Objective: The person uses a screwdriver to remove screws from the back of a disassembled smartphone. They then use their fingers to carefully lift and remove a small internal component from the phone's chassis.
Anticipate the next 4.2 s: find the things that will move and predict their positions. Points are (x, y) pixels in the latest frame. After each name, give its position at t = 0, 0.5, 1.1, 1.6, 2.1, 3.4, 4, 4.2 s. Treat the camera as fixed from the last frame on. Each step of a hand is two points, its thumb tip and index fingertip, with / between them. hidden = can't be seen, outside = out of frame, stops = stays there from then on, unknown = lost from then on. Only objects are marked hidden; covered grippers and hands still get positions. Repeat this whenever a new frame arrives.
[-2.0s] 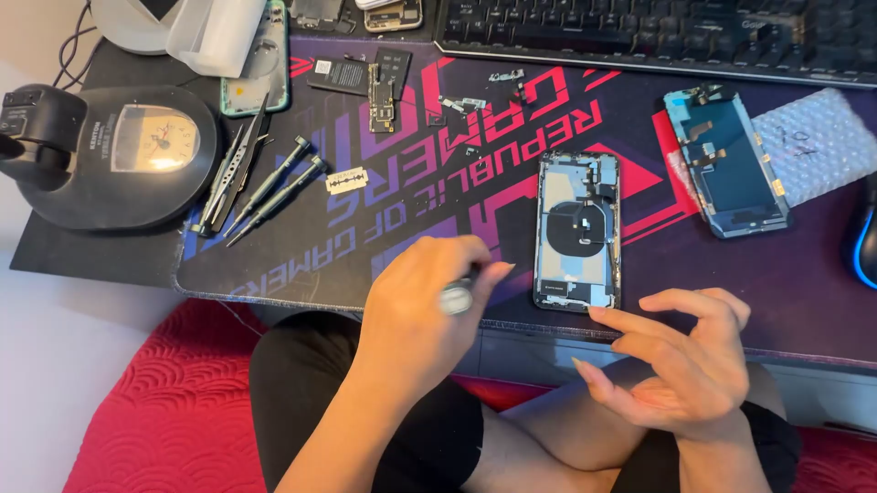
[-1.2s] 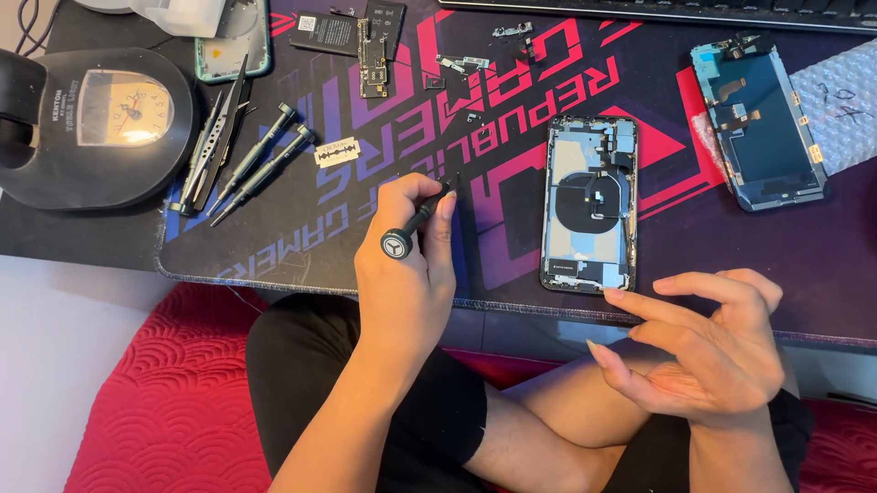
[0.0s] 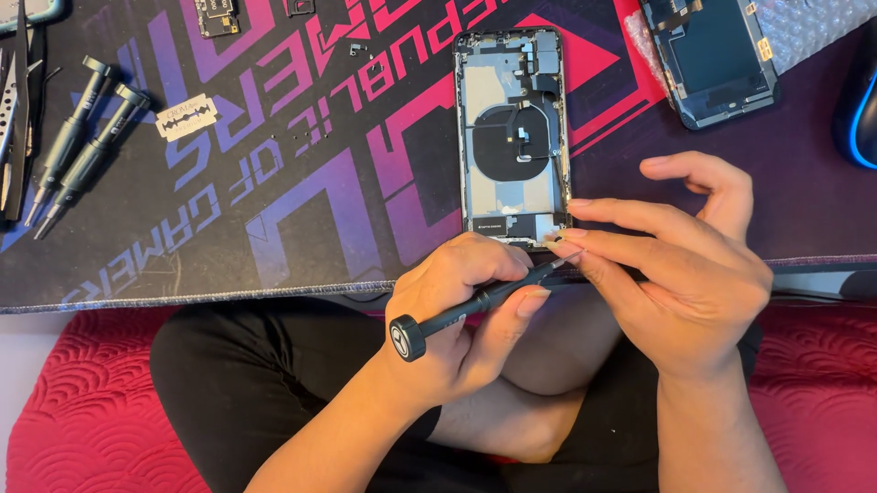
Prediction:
black precision screwdriver with round cap: (477, 304) (481, 303) (479, 304) (497, 276) (515, 237) (479, 206) (470, 245) (463, 246)
left hand: (532, 296)/(513, 277) (537, 296)/(519, 277) (533, 295)/(514, 273) (544, 259)/(535, 227) (521, 218)/(496, 266) (503, 200)/(440, 162) (530, 274)/(523, 200) (527, 272)/(513, 198)
right hand: (573, 229)/(573, 236) (574, 226)/(571, 236) (561, 226)/(576, 222) (544, 269)/(592, 289) (555, 275)/(576, 288) (539, 292)/(601, 302) (545, 290)/(591, 301) (547, 290)/(589, 298)

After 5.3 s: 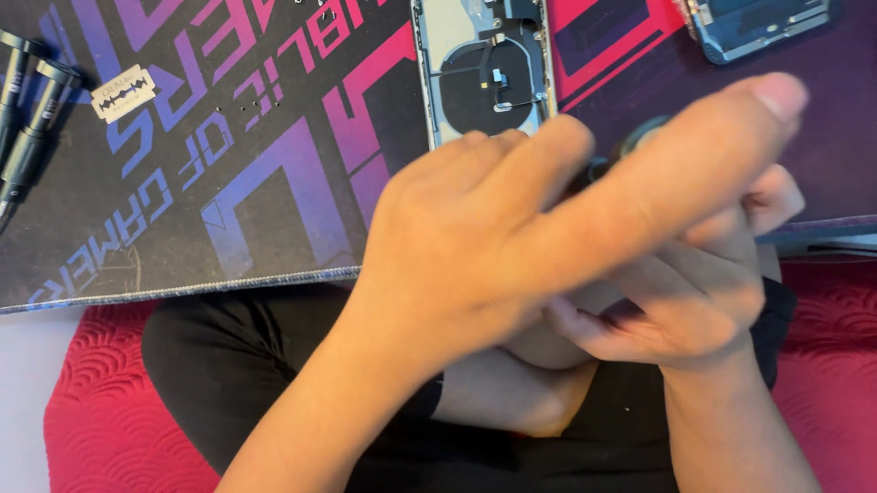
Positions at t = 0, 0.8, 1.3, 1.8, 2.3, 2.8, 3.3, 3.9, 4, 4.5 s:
black precision screwdriver with round cap: (623, 148) hidden hidden (594, 174) (580, 173) (584, 179) (578, 165) (608, 128) (341, 145) (160, 242)
left hand: (666, 167)/(740, 122) (645, 178)/(618, 130) (645, 169)/(674, 110) (650, 181)/(724, 122) (678, 172)/(754, 115) (722, 182)/(764, 124) (711, 186)/(761, 123) (599, 105)/(596, 85) (427, 146)/(334, 143) (239, 211)/(208, 231)
right hand: (572, 260)/(610, 280) (551, 265)/(607, 294) (576, 250)/(608, 282) (600, 254)/(634, 302) (595, 261)/(638, 298) (580, 265)/(618, 282) (587, 260)/(630, 296) (554, 258)/(589, 266) (539, 265)/(568, 262) (487, 280)/(513, 239)

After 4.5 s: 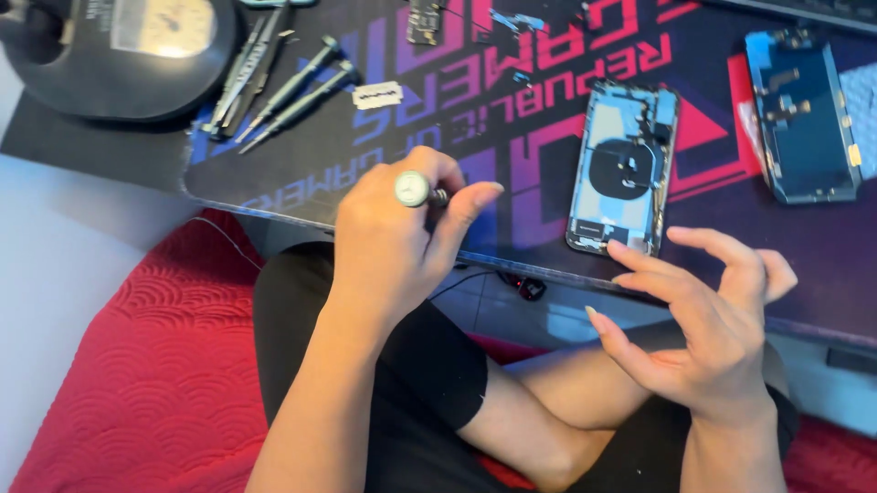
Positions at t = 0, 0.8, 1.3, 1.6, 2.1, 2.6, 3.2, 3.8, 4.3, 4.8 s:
black precision screwdriver with round cap: (425, 193) (440, 166) (556, 261) (569, 264) (575, 269) (575, 268) (572, 267) (578, 249) (577, 233) (598, 239)
left hand: (490, 190)/(452, 198) (466, 156)/(455, 149) (608, 259)/(613, 241) (615, 275)/(613, 257) (617, 276)/(618, 262) (616, 277)/(618, 259) (614, 275)/(614, 258) (617, 248)/(585, 178) (635, 225)/(577, 254) (641, 245)/(663, 231)
right hand: (597, 301)/(627, 277) (723, 217)/(731, 229) (654, 222)/(671, 225) (633, 253)/(648, 236) (639, 251)/(654, 252) (643, 249)/(656, 250) (639, 249)/(655, 250) (618, 262)/(661, 249) (622, 251)/(655, 250) (629, 234)/(657, 248)

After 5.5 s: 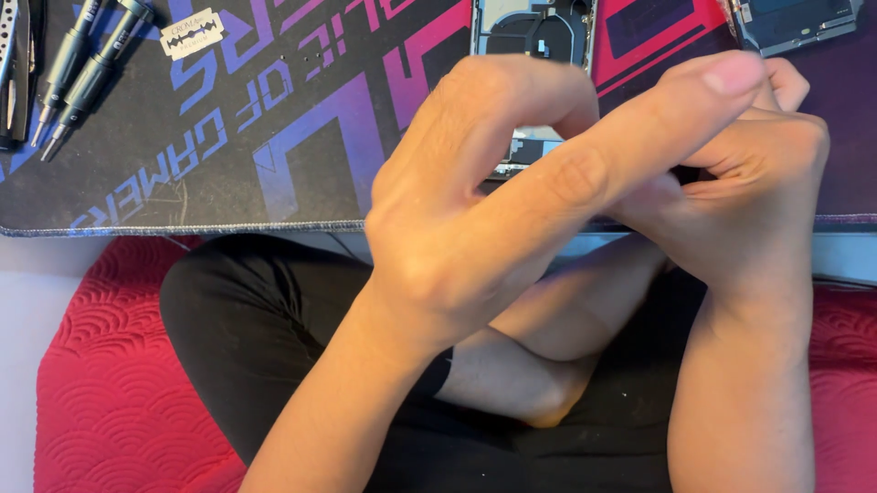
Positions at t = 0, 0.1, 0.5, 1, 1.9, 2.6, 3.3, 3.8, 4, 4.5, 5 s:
black precision screwdriver with round cap: hidden hidden hidden hidden (239, 125) (250, 145) (259, 135) (445, 226) (456, 230) stops
left hand: (610, 147)/(625, 60) (607, 148)/(620, 68) (606, 143)/(620, 79) (590, 144)/(602, 104) (369, 116)/(153, 13) (287, 108)/(277, 91) (294, 99)/(285, 87) (506, 217)/(507, 204) stops
right hand: (588, 123)/(688, 203) (556, 137)/(622, 187) (561, 162)/(607, 173) (554, 139)/(631, 190) (544, 200)/(584, 171) (505, 228)/(542, 214) (620, 118)/(652, 137) (543, 157)/(555, 154) (548, 161)/(560, 160) stops

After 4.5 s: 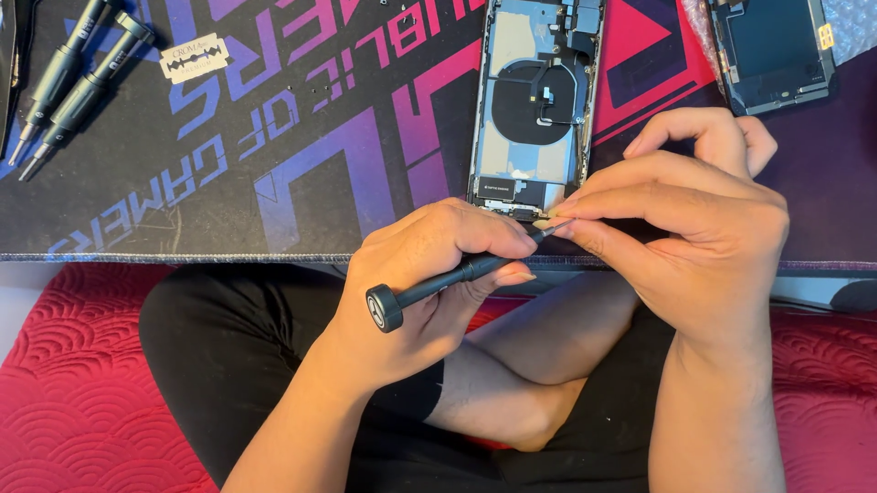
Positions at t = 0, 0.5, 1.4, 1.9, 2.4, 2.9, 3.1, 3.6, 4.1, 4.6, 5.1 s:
black precision screwdriver with round cap: (463, 273) (463, 273) (423, 269) (431, 264) (438, 262) (547, 178) hidden hidden hidden hidden hidden
left hand: (517, 269)/(517, 256) (517, 271)/(517, 258) (491, 268)/(475, 229) (493, 252)/(477, 233) (495, 250)/(479, 234) (504, 177)/(580, 64) (559, 213)/(628, 146) (615, 222)/(597, 130) (610, 233)/(597, 164) (597, 218)/(587, 168) (582, 200)/(573, 170)
right hand: (550, 205)/(563, 210) (552, 207)/(565, 207) (528, 220)/(571, 197) (524, 217)/(574, 202) (523, 216)/(573, 200) (536, 203)/(558, 187) (526, 195)/(580, 207) (537, 174)/(585, 223) (524, 193)/(566, 203) (566, 164)/(632, 248) (533, 179)/(612, 234)

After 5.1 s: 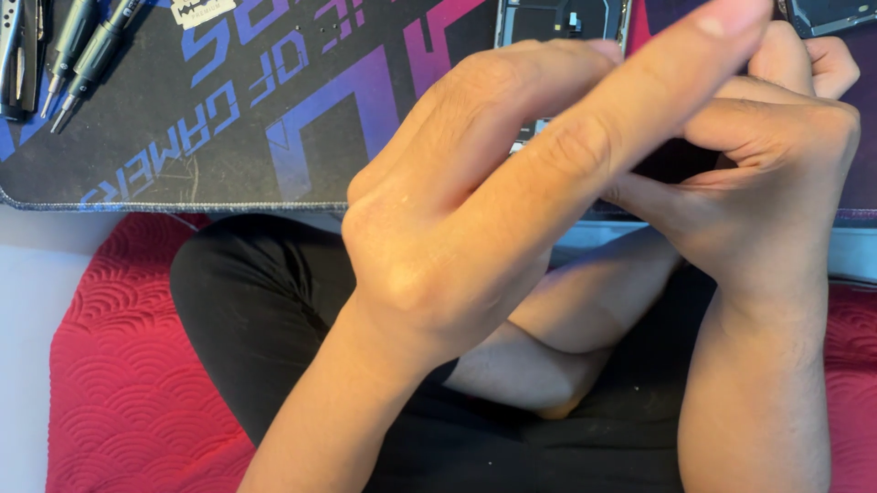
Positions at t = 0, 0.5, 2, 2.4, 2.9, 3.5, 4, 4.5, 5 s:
black precision screwdriver with round cap: hidden hidden (262, 102) (276, 130) (476, 223) (471, 223) stops
left hand: (618, 116)/(609, 68) (601, 90)/(599, 62) (293, 61)/(290, 58) (336, 86)/(326, 68) (497, 190)/(536, 190) (515, 202)/(532, 193) (516, 198)/(528, 194) (519, 197)/(528, 190) (522, 200)/(527, 190)
right hand: (564, 123)/(652, 180) (562, 141)/(598, 148) (572, 161)/(598, 142) (553, 153)/(595, 138) (566, 139)/(575, 125) (566, 138)/(576, 138) (561, 145)/(581, 136) stops

